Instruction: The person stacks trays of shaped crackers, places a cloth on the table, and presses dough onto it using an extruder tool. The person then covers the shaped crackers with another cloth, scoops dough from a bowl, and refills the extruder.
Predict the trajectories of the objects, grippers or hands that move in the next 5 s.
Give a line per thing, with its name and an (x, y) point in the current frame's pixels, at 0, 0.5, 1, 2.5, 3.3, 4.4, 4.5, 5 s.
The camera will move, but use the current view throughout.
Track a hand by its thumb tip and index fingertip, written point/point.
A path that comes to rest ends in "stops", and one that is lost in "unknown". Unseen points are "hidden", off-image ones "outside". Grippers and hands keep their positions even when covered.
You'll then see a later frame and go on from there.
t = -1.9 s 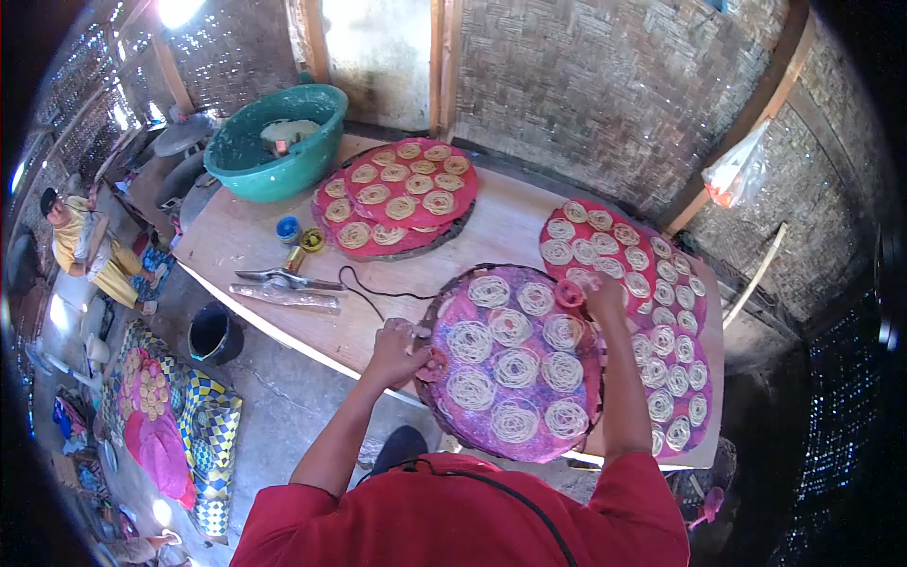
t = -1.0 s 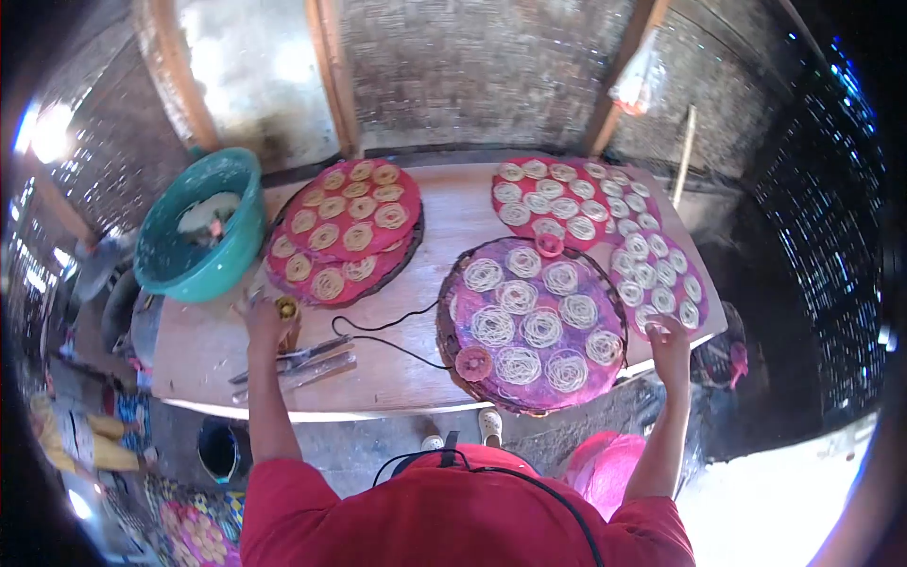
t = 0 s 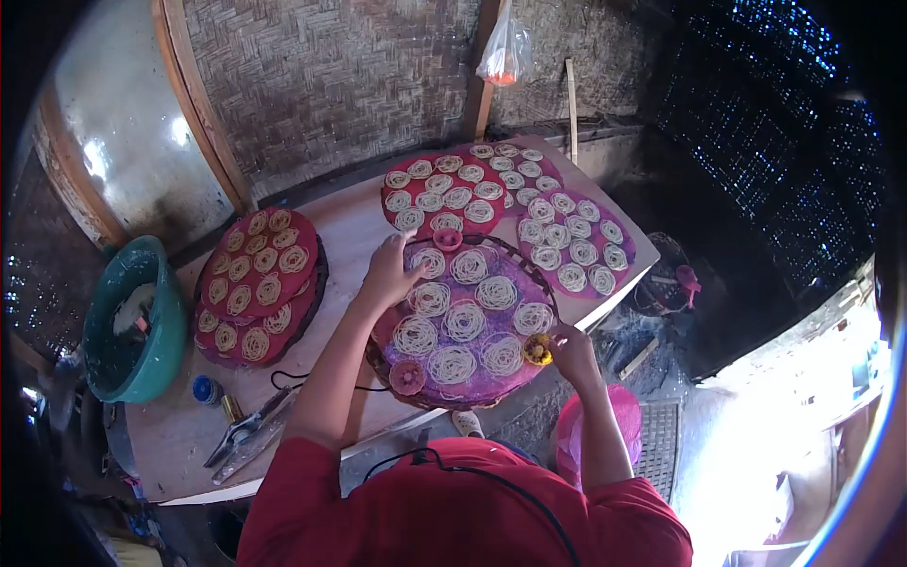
small pink plastic cup: (448, 238) (431, 222) (400, 254) stops
round bamboo lattice tray: hidden hidden hidden hidden hidden (265, 340) (265, 340) (229, 289)
tray with red cloths of yellow crackers: (259, 286) (259, 286) (259, 286) (259, 286) (259, 286) (249, 285) (259, 283) (317, 175)
left hand: (426, 264)/(416, 228) (440, 231)/(422, 196) (395, 266)/(374, 223) (161, 415)/(171, 418) (174, 365)/(160, 351) (195, 357)/(192, 351) (193, 357)/(190, 352) (212, 337)/(214, 345)
right hand: (551, 339)/(554, 327) (592, 317)/(597, 308) (574, 295)/(576, 285) (540, 278)/(539, 268) (453, 254)/(449, 245) (298, 223)/(292, 233) (309, 222)/(302, 232) (399, 146)/(389, 148)

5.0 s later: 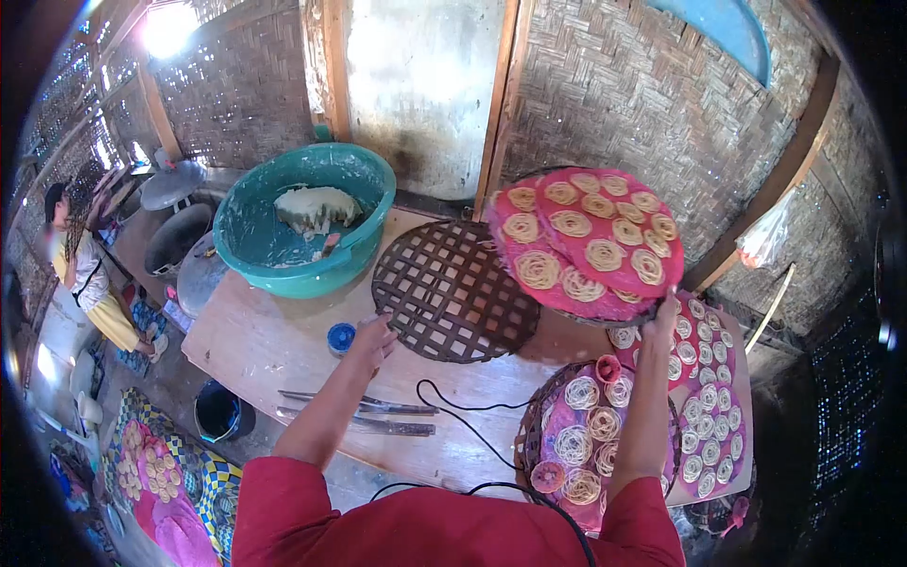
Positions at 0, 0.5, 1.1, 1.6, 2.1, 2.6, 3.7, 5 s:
round bamboo lattice tray: (456, 291) (463, 260) (195, 187) (447, 269) (621, 442) (608, 443) stops
tray with red cloths of yellow crackers: (585, 244) (633, 271) (483, 268) (464, 283) stops
left hand: (395, 308)/(390, 315) (432, 277)/(420, 263) (210, 397)/(160, 374) (300, 385)/(285, 353) (546, 438)/(545, 411) (541, 428)/(528, 401) (546, 428)/(545, 406) (542, 484)/(561, 461)
right hand: (670, 280)/(658, 272) (703, 314)/(693, 304) (566, 290)/(552, 287) (628, 305)/(595, 306) (691, 491)/(699, 477) (674, 492)/(681, 478) (674, 496)/(677, 486) (653, 503)/(668, 489)

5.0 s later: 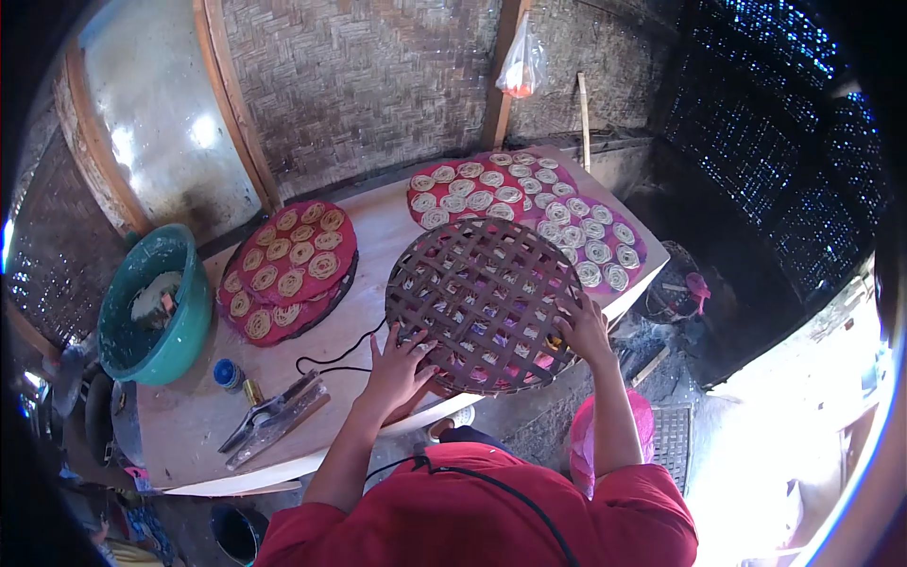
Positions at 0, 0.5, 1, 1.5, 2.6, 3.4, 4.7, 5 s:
purple mesh cloth with white crackers: (590, 245) (590, 245) (592, 243) (585, 249) (622, 255) (495, 282) (492, 301) (482, 297)
left hand: (433, 368)/(432, 340) (409, 298)/(404, 276) (555, 205)/(544, 201) (520, 228)/(516, 232) (571, 225)/(557, 224) (400, 271)/(397, 281) (394, 299)/(385, 307) (262, 346)/(264, 353)
right hand: (558, 319)/(561, 299) (647, 259)/(650, 250) (644, 238)/(640, 242) (639, 235)/(635, 240) (670, 234)/(665, 238) (550, 221)/(546, 229) (562, 252)/(556, 248) (551, 221)/(542, 211)

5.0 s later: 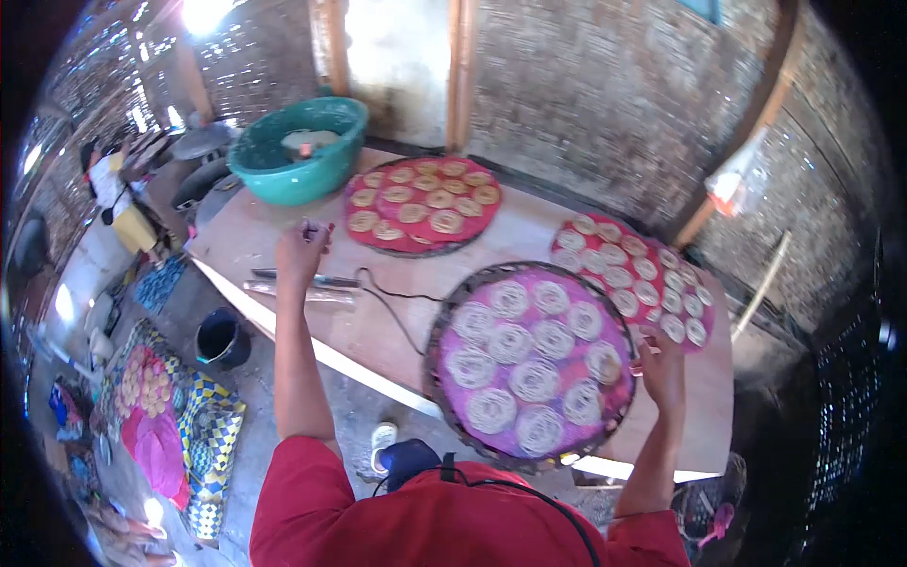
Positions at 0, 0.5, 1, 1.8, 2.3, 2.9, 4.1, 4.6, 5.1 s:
small blue plastic cup: (307, 230) (307, 230) (342, 214) (527, 258) (520, 265) stops
small green plastic cup: hidden hidden hidden hidden hidden (577, 351) (441, 392) stops
small blue plastic cup: hidden hidden hidden hidden (634, 318) (589, 342) (605, 435) (590, 442) (590, 442)
left hand: (326, 225)/(325, 232) (269, 238)/(269, 233) (263, 248)/(265, 245) (395, 342)/(403, 340) (399, 341)/(406, 341) (398, 343)/(406, 342) (398, 341)/(405, 338) (392, 341)/(399, 338) (344, 189)/(345, 181)
right hand: (644, 339)/(645, 324) (331, 229)/(330, 227) (347, 212)/(343, 212) (543, 258)/(550, 259) (645, 328)/(650, 335) (604, 349)/(610, 347) (626, 441)/(630, 442) (630, 440)/(637, 443) (490, 198)/(491, 210)

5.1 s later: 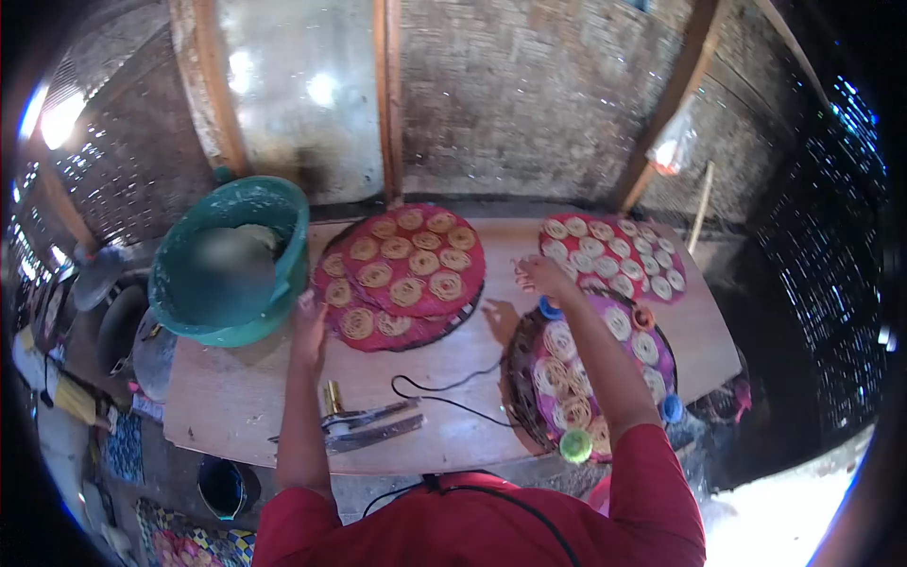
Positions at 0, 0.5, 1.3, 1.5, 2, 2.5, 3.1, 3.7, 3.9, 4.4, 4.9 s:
tray with red cloths of yellow crackers: (400, 276) (401, 278) (577, 299) (611, 359) (609, 377) (604, 378) (608, 383) (610, 379) (623, 372) (687, 268) (622, 362)
left hand: (326, 299)/(317, 287) (322, 300)/(325, 297) (474, 319)/(473, 317) (525, 369)/(524, 361) (535, 386)/(534, 375) (526, 385)/(529, 372) (497, 387)/(494, 368) (511, 379)/(517, 370) (529, 361)/(536, 353) (598, 227)/(600, 210) (533, 371)/(529, 357)
right hand: (515, 257)/(513, 267) (472, 229)/(467, 242) (684, 253)/(666, 255) (714, 322)/(697, 327) (702, 356)/(685, 356) (698, 357)/(681, 364) (703, 391)/(687, 398) (692, 378)/(679, 386) (711, 364)/(699, 370) (774, 265)/(756, 268) (705, 370)/(697, 377)

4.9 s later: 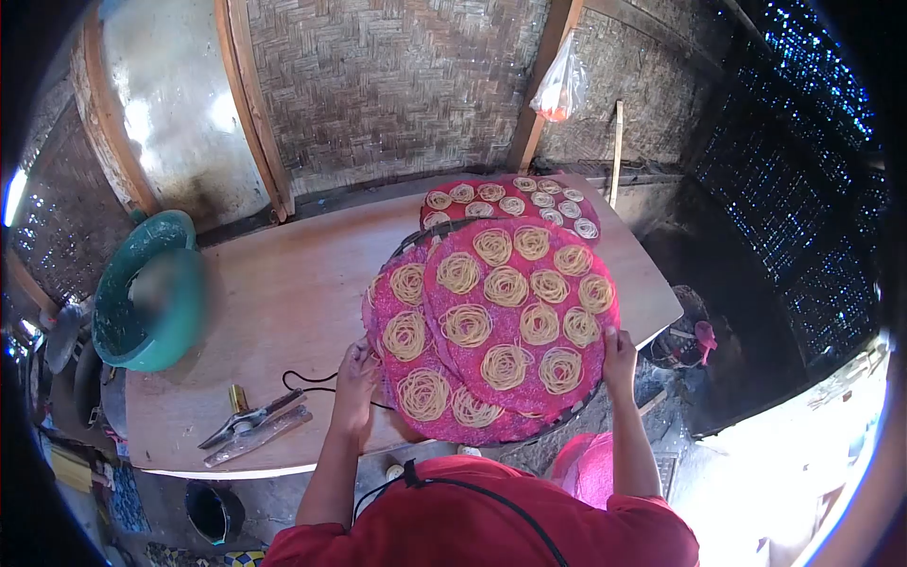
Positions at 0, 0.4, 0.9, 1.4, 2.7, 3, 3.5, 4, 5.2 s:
tray with red cloths of yellow crackers: (492, 329) (488, 342) (485, 345) (485, 345) (485, 345) (485, 345) (485, 345) (485, 345) (501, 347)
black cord sling: (308, 383) (308, 383) (308, 383) (308, 383) (333, 381) (346, 385) (333, 386) (409, 364) (488, 372)
left hand: (375, 351)/(376, 337) (379, 348)/(381, 335) (381, 346)/(378, 330) (353, 368)/(343, 342) (367, 371)/(359, 358) (359, 390)/(349, 376) (342, 374)/(335, 366) (279, 341)/(263, 347) (359, 262)/(378, 280)
right hand: (610, 325)/(605, 334) (598, 337)/(598, 346) (594, 341)/(596, 350) (622, 331)/(616, 335) (593, 320)/(587, 317) (584, 348)/(584, 336) (569, 394)/(567, 392) (682, 260)/(673, 268) (653, 206)/(626, 235)

